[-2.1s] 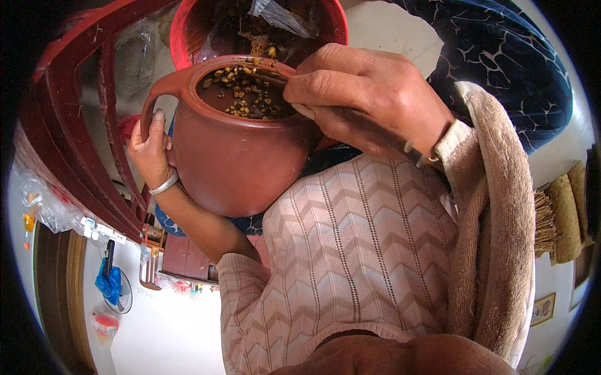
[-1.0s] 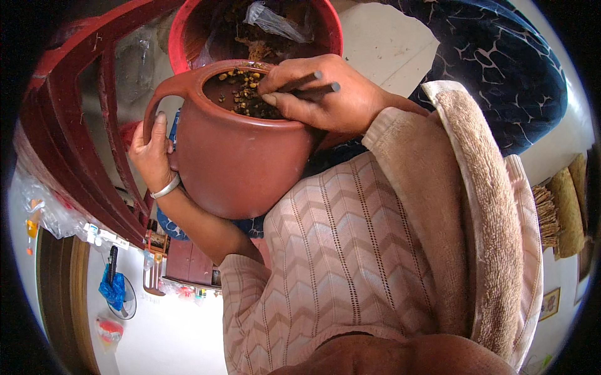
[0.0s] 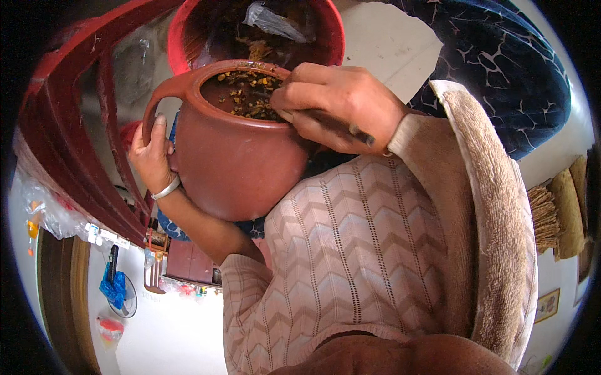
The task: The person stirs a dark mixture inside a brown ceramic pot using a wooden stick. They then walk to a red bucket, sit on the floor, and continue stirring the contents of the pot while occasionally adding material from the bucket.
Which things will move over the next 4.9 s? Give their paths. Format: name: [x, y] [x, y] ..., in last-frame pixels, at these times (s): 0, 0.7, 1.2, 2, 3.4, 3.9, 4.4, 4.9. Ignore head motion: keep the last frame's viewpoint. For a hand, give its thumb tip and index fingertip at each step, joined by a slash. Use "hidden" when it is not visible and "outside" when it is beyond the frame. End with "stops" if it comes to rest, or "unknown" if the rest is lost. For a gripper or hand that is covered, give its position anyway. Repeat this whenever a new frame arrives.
pair of dark wooden chopsticks: [315, 114] [325, 92] [338, 57] [337, 107] [323, 126] [335, 102] [311, 112] [291, 120]
left hand: [160, 113]/[158, 112] [160, 112]/[159, 111] [160, 113]/[159, 111] [159, 110]/[158, 109] [158, 114]/[157, 112] [157, 124]/[154, 118] [157, 128]/[158, 126] [160, 123]/[157, 115]
right hand: [299, 123]/[282, 110] [275, 105]/[262, 87] [299, 76]/[294, 69] [301, 115]/[284, 101] [322, 127]/[301, 113] [305, 118]/[294, 112] [281, 116]/[270, 110] [276, 129]/[260, 122]

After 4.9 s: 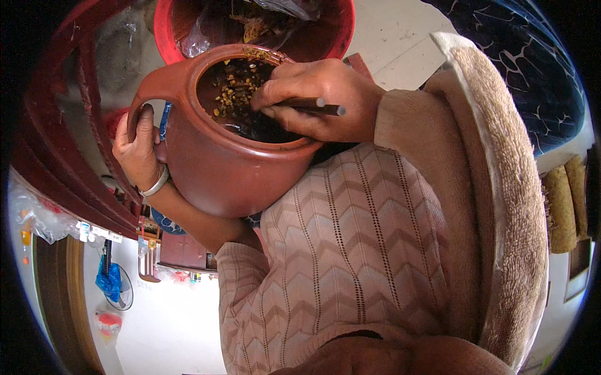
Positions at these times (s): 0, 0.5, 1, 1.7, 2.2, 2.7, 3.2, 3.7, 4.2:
pair of dark wooden chopsticks: [297, 104] [322, 126] [347, 139] [317, 91] [341, 129] [344, 110] [343, 91] [347, 130] [317, 95]
left hand: [147, 109]/[143, 101] [146, 101]/[143, 97] [144, 97]/[142, 95] [145, 106]/[143, 97] [145, 99]/[143, 95] stops
right hand: [279, 113]/[261, 105] [324, 137]/[295, 115] [338, 142]/[317, 112] [284, 103]/[267, 88] [349, 124]/[325, 111] [336, 97]/[309, 84] [321, 96]/[304, 83] [343, 119]/[324, 105] [294, 107]/[280, 95]

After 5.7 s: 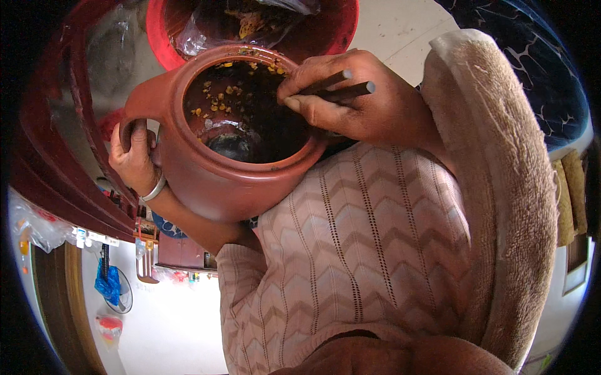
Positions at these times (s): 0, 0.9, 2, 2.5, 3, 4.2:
pair of dark wooden chopsticks: [324, 89] [326, 124] [326, 115] [342, 111] [336, 93] [364, 111]
left hand: [138, 121]/[136, 117] [141, 114]/[136, 105] [138, 102]/[137, 99] stops
right hand: [301, 110]/[286, 98] [322, 122]/[301, 110] [335, 124]/[312, 112] [350, 115]/[325, 101] [324, 94]/[302, 81] [352, 109]/[324, 91]

